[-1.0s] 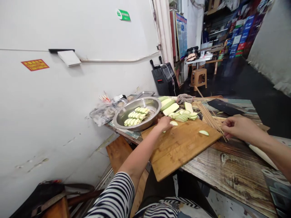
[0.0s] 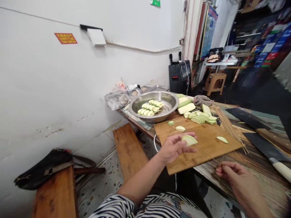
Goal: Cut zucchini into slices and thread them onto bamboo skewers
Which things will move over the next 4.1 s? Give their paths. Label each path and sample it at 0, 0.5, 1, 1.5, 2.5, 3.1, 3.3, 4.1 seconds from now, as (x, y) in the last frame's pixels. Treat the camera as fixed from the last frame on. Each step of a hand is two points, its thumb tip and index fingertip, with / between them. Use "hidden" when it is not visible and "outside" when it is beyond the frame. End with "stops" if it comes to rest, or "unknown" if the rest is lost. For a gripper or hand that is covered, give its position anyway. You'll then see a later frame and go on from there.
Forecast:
bamboo skewer: (214, 160) (198, 149) (197, 154) (199, 156) stops
left hand: (188, 143)/(189, 141) (192, 143)/(192, 144) (185, 134)/(187, 131) (185, 135)/(187, 133) (185, 135)/(188, 133) (187, 136)/(189, 134) (187, 136)/(189, 134) (190, 133)/(193, 134)
right hand: (219, 164)/(222, 165) (200, 164)/(194, 158) (213, 187)/(206, 168) (214, 189)/(206, 170) (215, 189)/(208, 171) (216, 189)/(208, 171) (213, 184)/(207, 169) (207, 175)/(200, 169)

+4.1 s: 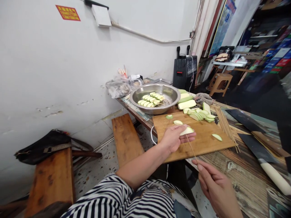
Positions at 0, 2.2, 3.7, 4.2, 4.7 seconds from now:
bamboo skewer: (192, 149) (195, 147) (206, 141) (216, 146) hidden
half-moon zucchini slice: (187, 130) (192, 138) (211, 155) (219, 156) hidden
left hand: (187, 126)/(190, 128) (189, 126)/(199, 131) (215, 145)/(216, 149) (195, 118)/(197, 117) (199, 121)/(199, 120)
right hand: (197, 166)/(192, 160) (198, 156)/(192, 156) (207, 163)/(201, 160) (218, 164)/(210, 162) unknown

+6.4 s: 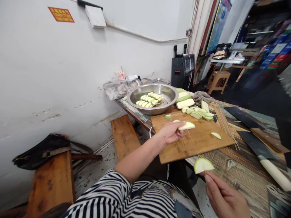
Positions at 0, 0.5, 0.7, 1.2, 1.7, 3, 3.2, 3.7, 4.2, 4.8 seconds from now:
bamboo skewer: (196, 150) (197, 150) (197, 148) (195, 149) (195, 150) (195, 145) (195, 145) (210, 138) (218, 144) (212, 144)
half-moon zucchini slice: (204, 165) (203, 163) (202, 160) (201, 163) (201, 163) (200, 155) (199, 155) (213, 154) (221, 161) (218, 163)
half-moon zucchini slice: (187, 126) (191, 129) (191, 126) (187, 124) (190, 128) (195, 133) (195, 134) (211, 144) (219, 150) (214, 151)
left hand: (186, 123)/(185, 124) (192, 124)/(190, 126) (191, 122)/(192, 124) (187, 119)/(186, 122) (190, 124)/(191, 126) (196, 127)/(196, 130) (197, 131)/(198, 133) (192, 121)/(194, 115) (195, 117)/(197, 115) (197, 120)/(198, 121)
right hand: (204, 180)/(199, 174) (203, 175)/(197, 173) (202, 172)/(197, 169) (202, 175)/(196, 173) (201, 175)/(194, 172) (198, 165)/(195, 161) (198, 164)/(194, 159) (212, 164)/(208, 160) (222, 171)/(216, 167) (217, 175)/(213, 168)

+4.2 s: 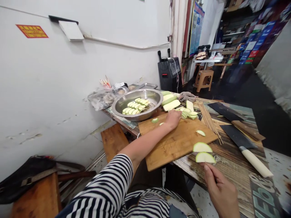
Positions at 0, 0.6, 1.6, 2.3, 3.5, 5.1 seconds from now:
bamboo skewer: (201, 142) (195, 143) (176, 151) (177, 151) (176, 152) (175, 147)
half-moon zucchini slice: (205, 158) (201, 161) (183, 166) (184, 168) (183, 169) (180, 159)
half-moon zucchini slice: (202, 148) (197, 149) (178, 155) (179, 156) (178, 157) (176, 150)
half-moon zucchini slice: hidden (181, 123) (167, 129) (167, 130) (168, 130) (170, 131)
left hand: (181, 117)/(182, 116) (180, 121)/(181, 121) (165, 127)/(169, 126) (165, 127)/(169, 127) (165, 128)/(169, 129) (168, 127)/(170, 129)
right hand: (206, 168)/(202, 165) (200, 173)/(197, 166) (184, 180)/(181, 174) (184, 183)/(182, 174) (184, 184)/(182, 176) (179, 170)/(177, 167)

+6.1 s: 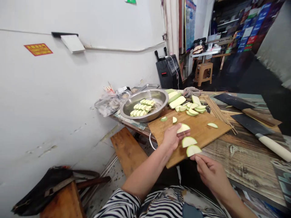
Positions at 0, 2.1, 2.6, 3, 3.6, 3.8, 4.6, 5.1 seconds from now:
bamboo skewer: (188, 140) (213, 139) (203, 142) (197, 143) (193, 146) (194, 145) (194, 145) (193, 135)
half-moon zucchini slice: (194, 151) (218, 146) (207, 151) (203, 152) (198, 154) (200, 154) (198, 152) (198, 144)
half-moon zucchini slice: (189, 142) (214, 137) (203, 142) (197, 143) (193, 145) (194, 145) (193, 143) (193, 135)
half-moon zucchini slice: (183, 128) (211, 128) (198, 134) (193, 135) (188, 138) (189, 137) (189, 135) (187, 126)
small zucchini slice: (175, 120) (179, 122) (174, 124) (178, 123) (180, 124) (181, 124) (185, 127) (183, 119)
left hand: (181, 125)/(184, 126) (182, 120)/(180, 118) (178, 126)/(174, 124) (177, 121)/(177, 121) (178, 123)/(180, 122) (179, 124)/(181, 123) (186, 126)/(184, 127) (174, 122)/(176, 119)
right hand: (195, 156)/(189, 158) (223, 164)/(217, 160) (215, 170)/(209, 164) (211, 171)/(206, 164) (207, 173)/(203, 166) (208, 173)/(203, 165) (207, 170)/(201, 163) (205, 161)/(201, 155)

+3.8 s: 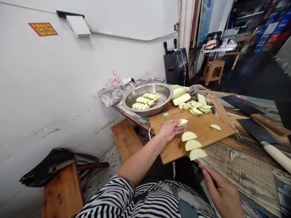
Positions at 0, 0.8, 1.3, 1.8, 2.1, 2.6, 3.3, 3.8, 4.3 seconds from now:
bamboo skewer: (193, 145) (193, 144) (194, 134) (176, 119) (153, 98) (144, 103) hidden hidden hidden
half-moon zucchini slice: (198, 154) (197, 152) (199, 144) (180, 123) (156, 98) (146, 102) hidden hidden hidden
half-moon zucchini slice: (193, 145) (193, 143) (194, 134) (174, 117) (152, 97) (143, 102) hidden hidden hidden
half-moon zucchini slice: (189, 136) (190, 134) (190, 125) (168, 110) (147, 97) (140, 101) hidden hidden hidden
small zucchini slice: (183, 122) (187, 125) (185, 118) (162, 104) (142, 95) (136, 100) hidden hidden hidden
left hand: (181, 121)/(183, 121) (188, 124)/(186, 125) (176, 120)/(178, 116) (149, 125)/(154, 119) (153, 134)/(157, 129) (152, 135)/(158, 131) (177, 147)/(181, 145) (187, 130)/(189, 127) (185, 108)/(185, 106)
right hand: (205, 174)/(200, 166) (204, 171)/(198, 164) (204, 163)/(199, 156) (185, 138)/(185, 132) (161, 102)/(165, 106) (145, 105)/(148, 105) (232, 133)/(230, 134) unknown

